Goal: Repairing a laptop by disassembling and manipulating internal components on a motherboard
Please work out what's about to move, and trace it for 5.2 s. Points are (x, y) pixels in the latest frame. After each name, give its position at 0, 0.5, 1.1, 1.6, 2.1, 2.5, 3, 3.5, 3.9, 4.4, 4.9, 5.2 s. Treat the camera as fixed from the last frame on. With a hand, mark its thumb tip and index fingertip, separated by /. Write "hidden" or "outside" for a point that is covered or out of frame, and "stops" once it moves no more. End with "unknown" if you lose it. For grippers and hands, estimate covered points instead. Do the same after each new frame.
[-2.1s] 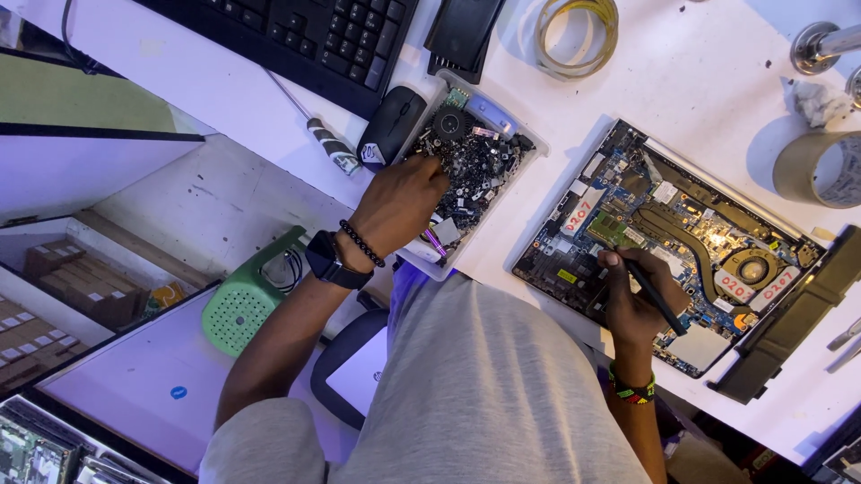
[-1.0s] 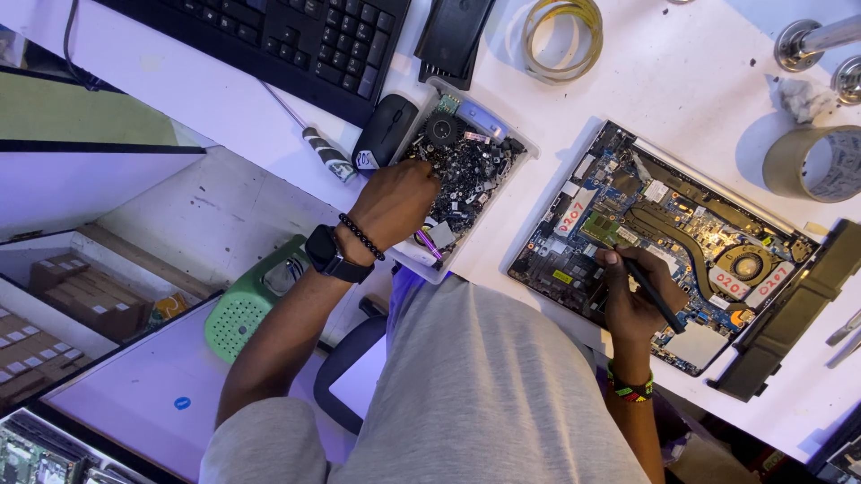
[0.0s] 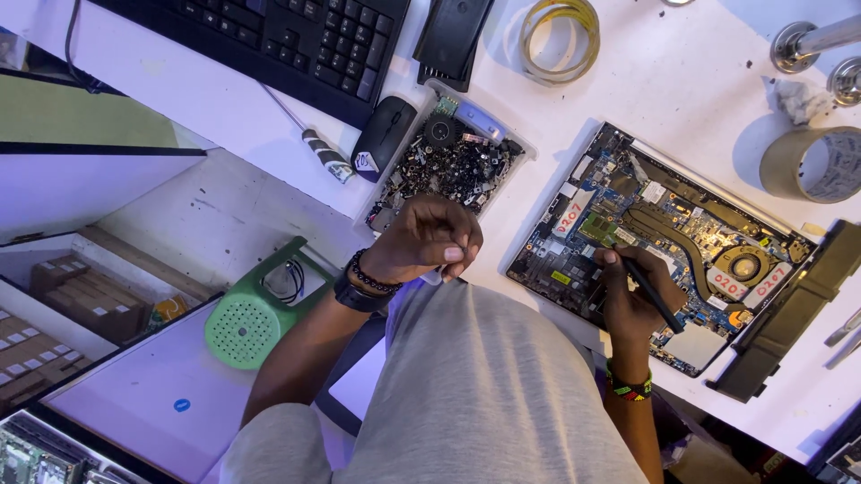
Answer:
black precision screwdriver: (652, 293) (659, 302) (643, 308) (654, 318) (667, 312) (663, 293) (668, 267) (740, 160) (680, 116) (667, 115) (677, 105) (679, 101)
tiny screw: hidden hidden (560, 283) (577, 293) (590, 287) (591, 282) (597, 246) hidden hidden hidden hidden hidden
left hand: (462, 257)/(463, 246) (483, 254)/(488, 258) (552, 285)/(553, 271) (567, 289)/(577, 280) (576, 284)/(581, 277) (576, 282)/(581, 272) (585, 248)/(592, 236) (595, 203)/(609, 164) (573, 184)/(589, 165) (554, 182)/(568, 170) stops
right hand: (608, 247)/(619, 250) (619, 274)/(613, 253) (603, 304)/(603, 287) (616, 308)/(615, 299) (633, 307)/(629, 296) (622, 291)/(622, 280) (620, 261)/(629, 253) (680, 156)/(737, 143) (631, 113)/(654, 110) (625, 106)/(642, 106) (629, 103)/(650, 104) (629, 103)/(655, 102)

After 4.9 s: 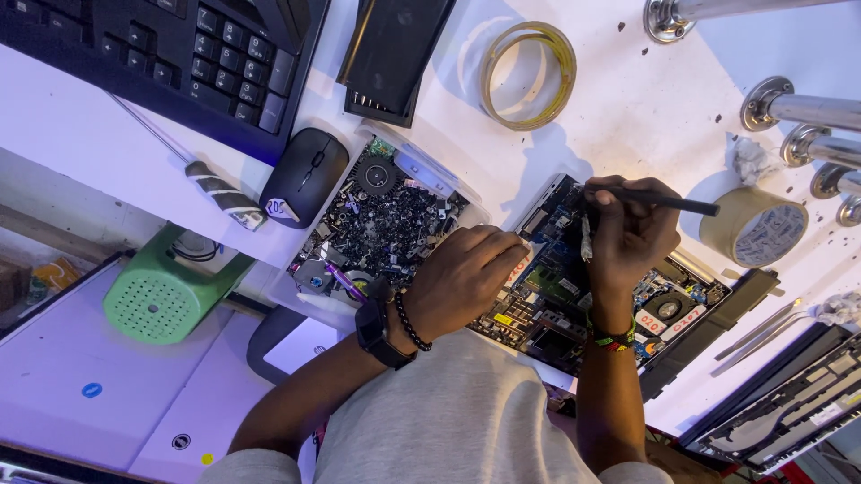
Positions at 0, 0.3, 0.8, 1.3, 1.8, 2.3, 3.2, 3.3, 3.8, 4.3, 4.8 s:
black precision screwdriver: (651, 199) (653, 193) (648, 191) (629, 206) (620, 209) (631, 217) (634, 219) (635, 217) (631, 216) (636, 214) (629, 197)
left hand: (512, 260)/(529, 251) (512, 262)/(528, 252) (512, 260)/(529, 252) (515, 264)/(531, 254) (588, 231)/(615, 210) (632, 234)/(651, 237) (658, 224)/(665, 233) (653, 223)/(662, 228) (656, 229)/(667, 229) (662, 228)/(685, 232) (651, 216)/(674, 235)
right hand: (601, 184)/(623, 187) (602, 183)/(627, 183) (598, 181)/(619, 185) (586, 184)/(601, 190) (594, 182)/(604, 186) (603, 201)/(608, 203) (609, 181)/(622, 189) (598, 186)/(613, 196) (608, 178)/(617, 197) (613, 187)/(616, 192) (612, 173)/(617, 193)

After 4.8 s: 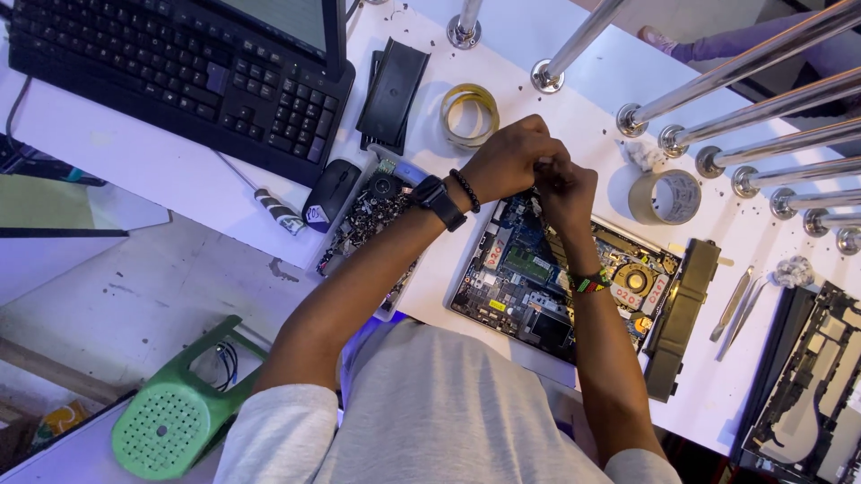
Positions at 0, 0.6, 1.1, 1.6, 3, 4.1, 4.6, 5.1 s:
left hand: (550, 156)/(567, 161) (555, 153)/(572, 152) (511, 178)/(516, 173) (506, 191)/(506, 178) (508, 190)/(508, 178) (556, 166)/(552, 156) (555, 166)/(553, 158) (516, 168)/(501, 168)
right hand: (539, 171)/(547, 184) (528, 176)/(532, 179) (527, 168)/(536, 163) (522, 171)/(530, 165) (517, 171)/(525, 165) (519, 181)/(529, 165) (515, 182)/(527, 171) (521, 174)/(528, 166)

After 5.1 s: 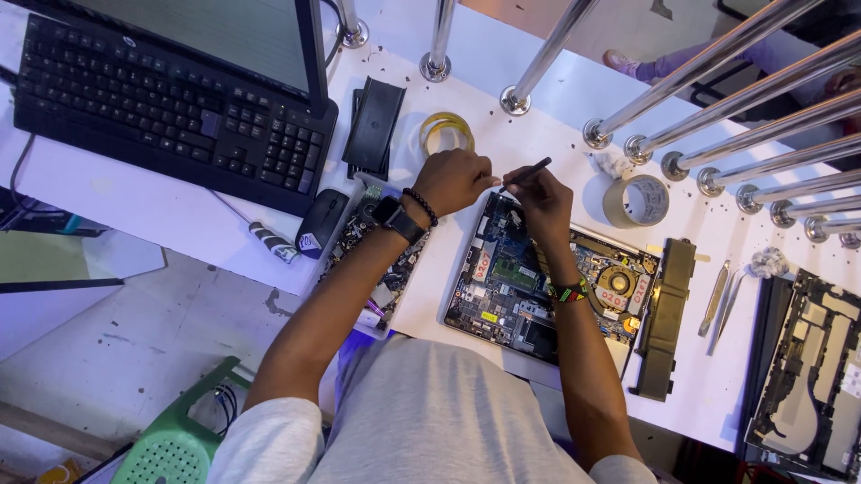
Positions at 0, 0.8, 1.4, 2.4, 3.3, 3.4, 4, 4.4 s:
black precision screwdriver: (525, 175) (562, 196) (620, 250) (579, 258) (535, 270) (552, 277) (669, 320) (669, 312)
left hand: (497, 180)/(484, 182) (493, 212)/(489, 208) (499, 213)/(492, 189) (561, 256)/(558, 235) (547, 224)/(563, 235) (546, 221)/(561, 233) (676, 177)/(665, 177) (705, 160)/(690, 166)
right hand: (502, 185)/(508, 177) (532, 199)/(542, 190) (588, 253)/(604, 243) (566, 273)/(563, 263) (548, 272)/(553, 270) (549, 271)/(559, 271) (637, 314)/(638, 321) (639, 304)/(639, 316)

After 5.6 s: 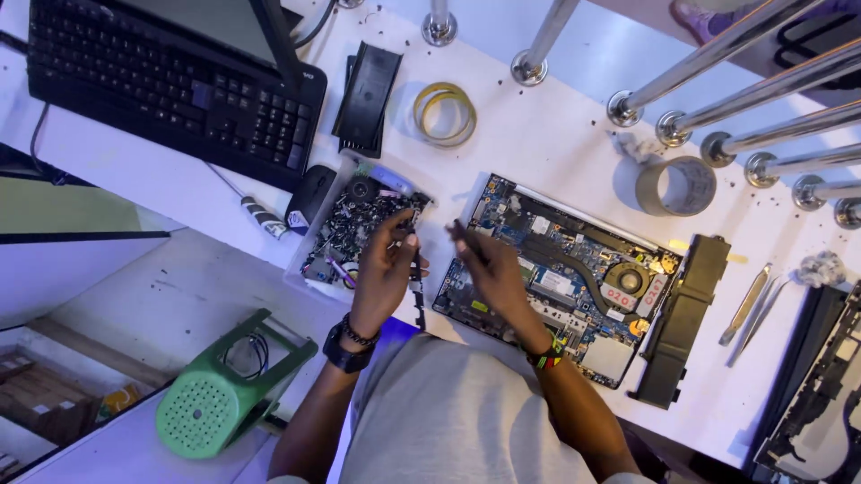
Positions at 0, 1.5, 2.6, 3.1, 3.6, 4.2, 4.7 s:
black precision screwdriver: (470, 242) hidden hidden hidden hidden (450, 270) (475, 255)
left hand: (408, 240)/(410, 215) (468, 255)/(463, 230) (458, 257)/(456, 224) (457, 270)/(455, 236) (443, 309)/(447, 282) (356, 235)/(354, 228) (351, 253)/(343, 241)
right hand: (456, 249)/(450, 242) (492, 216)/(480, 194) (493, 215)/(481, 194) (500, 216)/(483, 191) (489, 214)/(476, 193) (438, 260)/(431, 252) (464, 246)/(458, 240)

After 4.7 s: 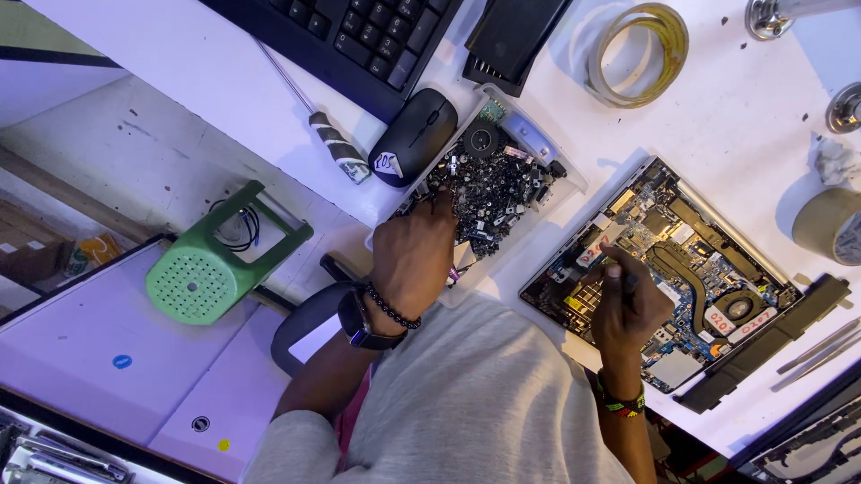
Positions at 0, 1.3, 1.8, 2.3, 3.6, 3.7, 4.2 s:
black precision screwdriver: (627, 280) (624, 281) (625, 282) (627, 282) (625, 287) (625, 288) (680, 383)
tiny screw: hidden hidden hidden (434, 199) (474, 264) (474, 267) (597, 341)
left hand: (452, 223)/(444, 204) (431, 241)/(442, 223) (433, 228)/(431, 223) (430, 197)/(430, 190) (469, 263)/(460, 246) (471, 267)/(464, 249) (587, 341)/(595, 339)
right hand: (616, 265)/(604, 249) (610, 265)/(599, 250) (614, 263)/(603, 249) (615, 262)/(604, 248) (614, 268)/(603, 254) (611, 269)/(600, 254) (656, 374)/(639, 351)

